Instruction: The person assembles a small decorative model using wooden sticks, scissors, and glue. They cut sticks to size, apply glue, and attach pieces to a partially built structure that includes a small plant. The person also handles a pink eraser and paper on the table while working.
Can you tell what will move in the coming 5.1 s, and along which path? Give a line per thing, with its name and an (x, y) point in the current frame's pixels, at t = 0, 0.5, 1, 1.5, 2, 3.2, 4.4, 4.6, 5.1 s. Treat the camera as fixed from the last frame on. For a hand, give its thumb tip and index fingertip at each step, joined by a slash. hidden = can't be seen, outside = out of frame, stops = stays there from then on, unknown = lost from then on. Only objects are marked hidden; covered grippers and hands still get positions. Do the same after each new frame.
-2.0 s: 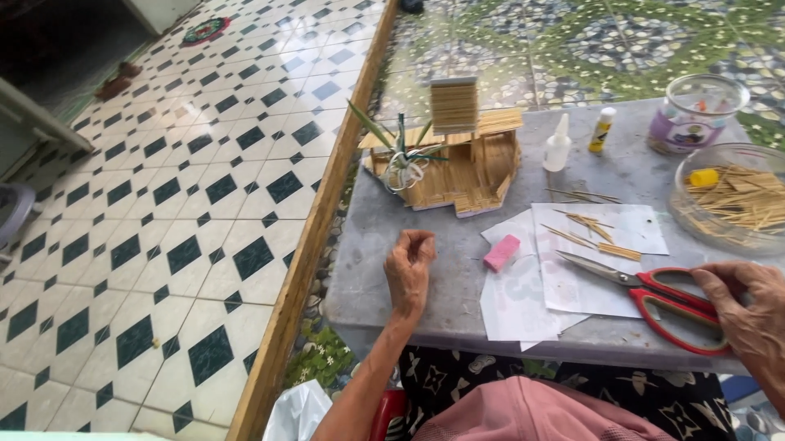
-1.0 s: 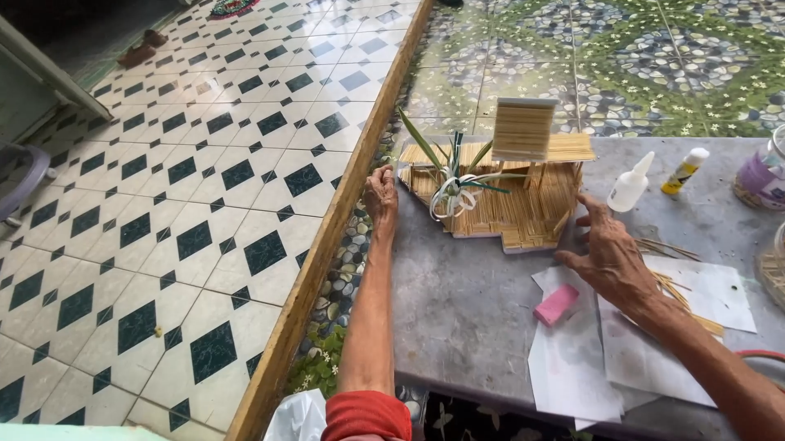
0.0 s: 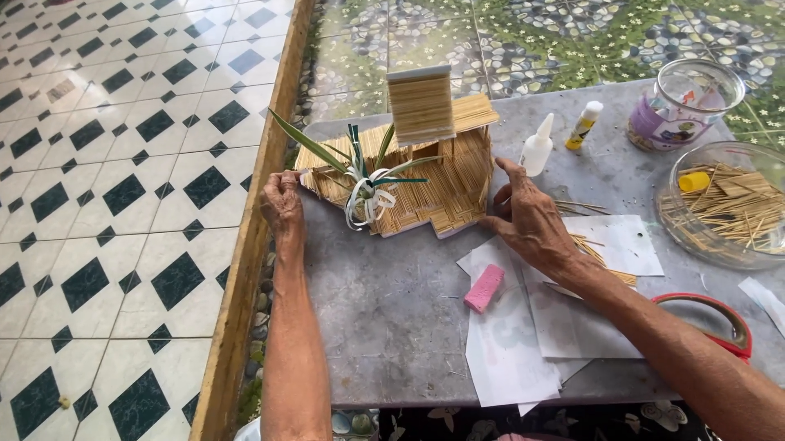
right hand: (482, 222)/(498, 161) (492, 209)/(499, 163) (504, 202)/(489, 173) (514, 193)/(480, 178) (509, 192)/(483, 180) (489, 193)/(484, 179) (490, 188)/(484, 176) (490, 191)/(488, 168) (489, 192)/(495, 164)

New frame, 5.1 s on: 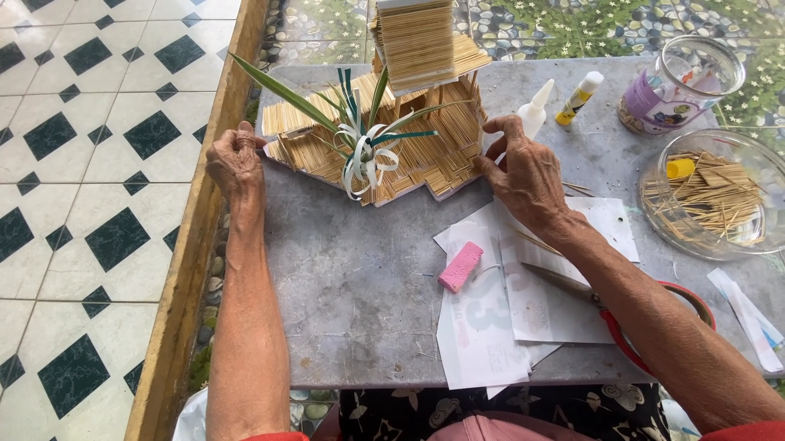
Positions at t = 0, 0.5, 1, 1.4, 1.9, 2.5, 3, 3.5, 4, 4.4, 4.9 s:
left hand: (243, 120)/(262, 141) (243, 121)/(262, 142) (243, 122)/(262, 142) (244, 122)/(262, 142) (245, 122)/(262, 143) (245, 122)/(262, 143) (243, 123)/(261, 143) (245, 122)/(262, 143) (243, 125)/(260, 143) (234, 128)/(243, 143) (250, 140)/(264, 145)
right hand: (478, 160)/(488, 129) (477, 160)/(487, 132) (475, 158)/(478, 141) (475, 158)/(478, 141) (473, 160)/(478, 138) (475, 161)/(486, 130) (475, 160)/(485, 128) (473, 160)/(484, 128) (491, 180)/(498, 144) (556, 238)/(551, 223) (506, 204)/(495, 195)

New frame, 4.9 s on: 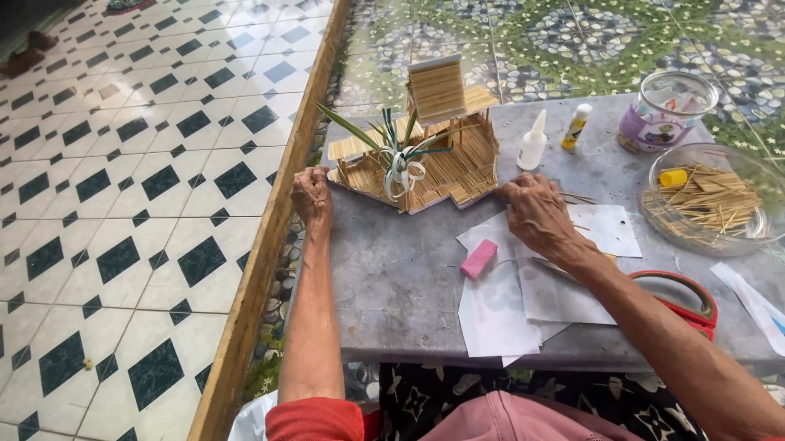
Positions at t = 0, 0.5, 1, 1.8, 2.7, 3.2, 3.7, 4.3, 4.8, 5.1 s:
left hand: (317, 167)/(327, 171) (312, 169)/(323, 177) (314, 172)/(324, 182) (325, 184)/(324, 192) (326, 187)/(330, 197) stops
right hand: (513, 207)/(504, 201) (514, 207)/(503, 194) (516, 201)/(501, 179) (514, 182)/(503, 169) (512, 190)/(498, 171) (514, 184)/(499, 169) (514, 190)/(501, 177) (446, 190)/(458, 171) (434, 198)/(450, 186) (433, 199)/(450, 187)

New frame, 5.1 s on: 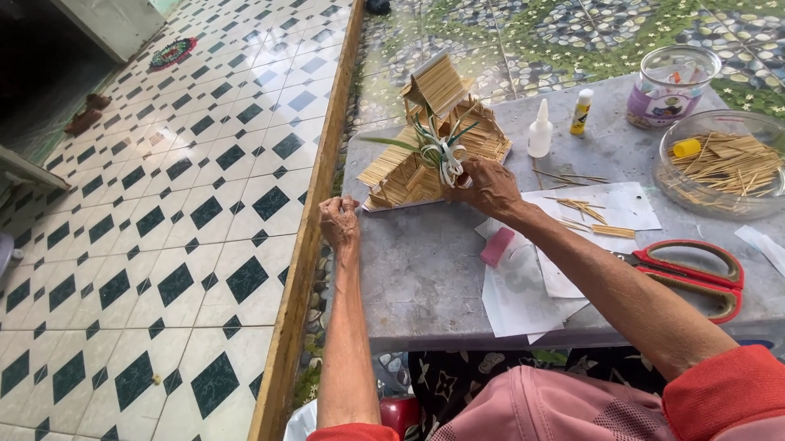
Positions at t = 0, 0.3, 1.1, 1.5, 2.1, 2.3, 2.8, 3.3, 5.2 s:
left hand: (347, 197)/(355, 207) (348, 198)/(355, 207) (347, 197)/(356, 205) (348, 197)/(354, 205) (348, 198)/(353, 206) (347, 197)/(353, 206) (346, 203)/(353, 207) (345, 201)/(353, 205) (331, 198)/(333, 203)
right hand: (444, 196)/(459, 184) (444, 196)/(459, 185) (465, 204)/(474, 178) (633, 175)/(632, 175) (595, 160)/(604, 158) (594, 163)/(608, 163) (703, 52)/(695, 48) (680, 161)/(678, 155) unknown

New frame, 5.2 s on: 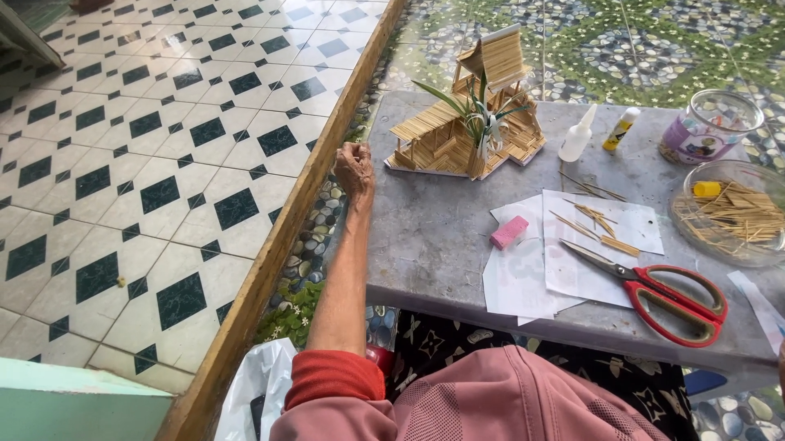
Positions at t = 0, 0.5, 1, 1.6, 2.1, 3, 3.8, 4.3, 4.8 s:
left hand: (361, 144)/(362, 150) (368, 154)/(369, 158) stops

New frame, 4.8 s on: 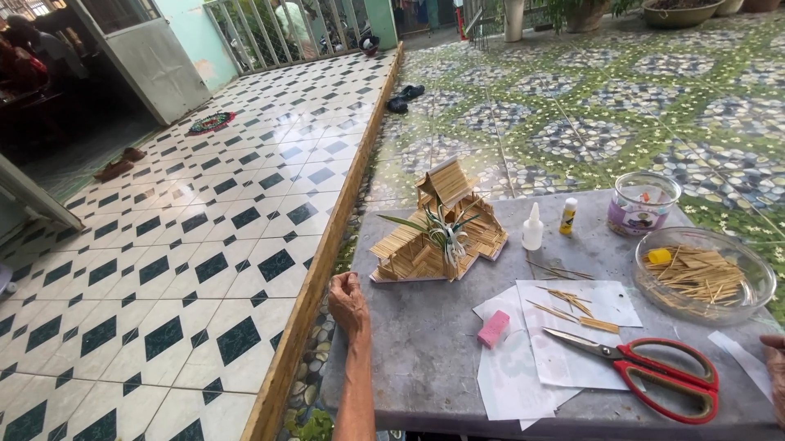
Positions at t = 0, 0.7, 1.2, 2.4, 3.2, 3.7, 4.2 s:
right hand: (774, 341)/(761, 340) (778, 353)/(773, 344) (688, 288)/(688, 284) (710, 340)/(712, 334) (756, 362)/(747, 361) (753, 358)/(750, 364) (720, 350)/(714, 352)

